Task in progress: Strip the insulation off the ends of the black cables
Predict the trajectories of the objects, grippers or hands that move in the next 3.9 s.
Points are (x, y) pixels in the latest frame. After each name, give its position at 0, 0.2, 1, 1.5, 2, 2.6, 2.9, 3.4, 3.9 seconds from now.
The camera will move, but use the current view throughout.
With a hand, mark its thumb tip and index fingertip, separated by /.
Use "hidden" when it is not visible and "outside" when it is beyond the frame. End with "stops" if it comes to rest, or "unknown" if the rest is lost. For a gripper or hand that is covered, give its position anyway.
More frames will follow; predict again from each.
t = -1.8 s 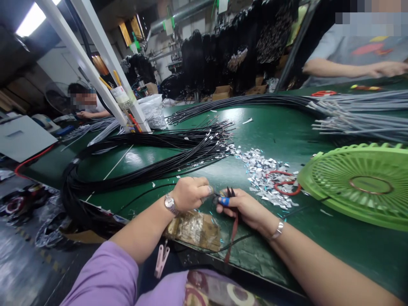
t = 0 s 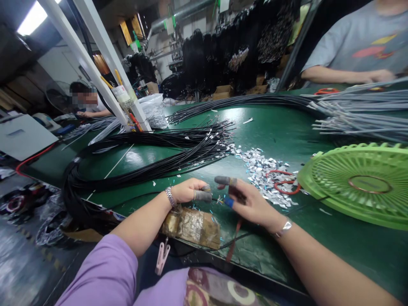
black cable: (213, 199) (213, 197) (214, 201) (214, 200) (186, 186) (148, 271) (155, 269) (162, 266) (166, 268)
left hand: (215, 199)/(207, 201) (213, 200)/(207, 200) (215, 202)/(206, 202) (215, 202)/(206, 202) (184, 190)/(180, 191) (145, 280)/(150, 278) (149, 276)/(158, 273) (156, 275)/(165, 272) (162, 277)/(168, 274)
right hand: (226, 198)/(217, 186) (228, 203)/(214, 199) (220, 194)/(225, 197) (217, 196)/(223, 193) (218, 191)/(221, 193) (195, 255)/(209, 260) (169, 251)/(175, 272) (168, 239)/(173, 256) (168, 239)/(176, 256)

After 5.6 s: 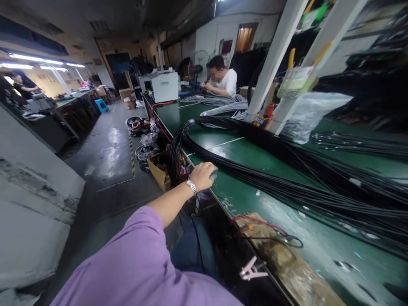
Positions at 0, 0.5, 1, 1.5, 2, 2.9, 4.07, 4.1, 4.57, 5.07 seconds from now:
small black snips with red strap: hidden hidden outside (389, 294) hidden hidden outside outside outside outside
small bunch of black cables: hidden hidden hidden (290, 185) (305, 174) (273, 161) (369, 235) (356, 229) (330, 241) (402, 277)
left hand: (213, 176)/(214, 170) (244, 193)/(239, 182) (264, 200)/(268, 192) (284, 198)/(280, 190) (310, 189)/(293, 187) (279, 169)/(268, 174) (343, 229)/(336, 226) (326, 221)/(323, 220) (316, 236)/(299, 229) (375, 282)/(371, 284)

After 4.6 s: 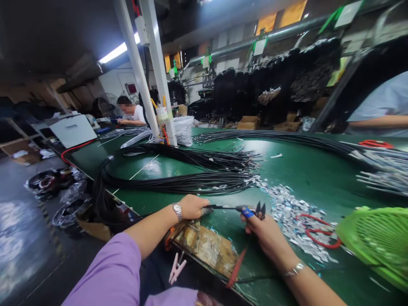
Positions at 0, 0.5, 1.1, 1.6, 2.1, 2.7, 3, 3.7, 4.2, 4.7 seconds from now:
small black snips with red strap: (260, 212) (259, 219) (246, 213) (244, 214) hidden hidden hidden (248, 219) (249, 214) (249, 215)
small bunch of black cables: (214, 207) (236, 205) (224, 197) (229, 203) (229, 202) (225, 198) (224, 196) (228, 205) (227, 202) (230, 205)
left hand: (210, 208)/(204, 209) (233, 216)/(233, 219) (232, 206)/(226, 208) (229, 207)/(223, 212) (229, 208)/(223, 212) (237, 206)/(226, 210) (239, 204)/(227, 210) (235, 217)/(225, 217) (234, 212)/(228, 214) (223, 210)/(223, 211)
right hand: (240, 206)/(242, 218) (239, 219)/(247, 230) (241, 207)/(237, 219) (237, 210)/(237, 224) (235, 210)/(238, 224) (236, 211)/(237, 223) (235, 214)/(235, 222) (241, 218)/(243, 222) (236, 212)/(240, 219) (236, 212)/(241, 219)

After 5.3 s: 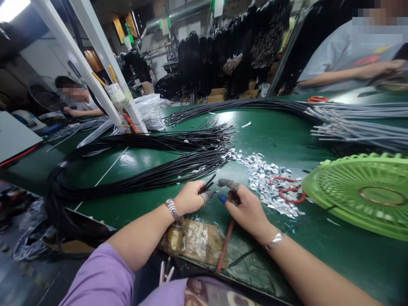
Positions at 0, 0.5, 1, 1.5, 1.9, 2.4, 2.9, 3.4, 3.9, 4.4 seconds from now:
small black snips with red strap: (233, 196) (253, 188) (228, 196) (234, 194) (233, 195) (234, 196) (236, 201) (237, 194) (228, 197) (221, 215)
small bunch of black cables: (206, 187) (208, 186) (205, 183) (210, 187) (208, 186) (208, 187) (210, 192) (210, 194) (210, 202) (195, 188)
left hand: (212, 193)/(207, 196) (214, 193)/(207, 196) (221, 190)/(209, 196) (225, 197)/(212, 199) (222, 192)/(211, 200) (220, 195)/(211, 202) (221, 207)/(213, 209) (217, 211)/(208, 208) (218, 219)/(209, 214) (207, 210)/(204, 204)
right hand: (227, 197)/(218, 186) (231, 181)/(233, 184) (215, 194)/(219, 197) (217, 196)/(222, 198) (217, 196)/(216, 189) (216, 198)/(220, 200) (218, 208)/(221, 207) (220, 201)/(221, 200) (214, 197)/(222, 198) (220, 209)/(216, 223)

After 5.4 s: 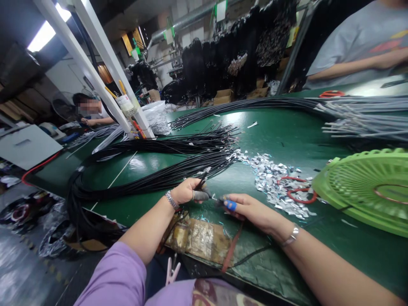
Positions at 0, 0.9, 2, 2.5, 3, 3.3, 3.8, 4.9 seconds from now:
small black snips with red strap: (223, 204) (221, 210) (235, 193) (236, 191) (231, 193) (230, 195) (228, 195) (232, 194)
small bunch of black cables: (200, 184) (206, 191) (214, 190) (212, 189) (208, 181) stops
left hand: (212, 200)/(208, 196) (213, 208)/(209, 204) (216, 198)/(212, 199) (215, 195)/(210, 196) (218, 187)/(211, 192) (220, 182)/(211, 191) (222, 186)/(214, 195) (220, 188)/(212, 194)
right hand: (221, 202)/(227, 211) (219, 214)/(222, 221) (218, 196)/(224, 197) (220, 194)/(224, 194) (221, 193)/(225, 202) (225, 196)/(227, 200) (229, 197)/(225, 200) (223, 193)/(224, 200)

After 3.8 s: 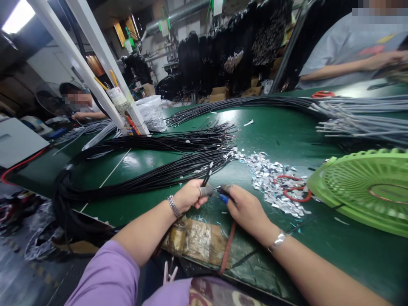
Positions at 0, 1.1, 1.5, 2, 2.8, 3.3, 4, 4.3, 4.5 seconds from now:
small black snips with red strap: (226, 195) (230, 193) (236, 191) (238, 187) (238, 190) (232, 195) (241, 189) (235, 194) (234, 186)
small bunch of black cables: (205, 181) (205, 181) (208, 185) (207, 181) (210, 184) (209, 185) (213, 187) (210, 185) (203, 183)
left hand: (221, 186)/(211, 194) (218, 188)/(209, 193) (219, 194)/(211, 196) (220, 188)/(210, 191) (220, 193)/(212, 195) (217, 193)/(211, 195) (217, 194)/(212, 197) (218, 192)/(214, 191) (216, 188)/(211, 185)
right hand: (226, 196)/(223, 200) (221, 193)/(222, 200) (218, 192)/(222, 196) (224, 187)/(224, 193) (221, 190)/(224, 193) (219, 196)/(222, 199) (222, 191)/(224, 185) (220, 197)/(221, 187) (225, 186)/(222, 186)

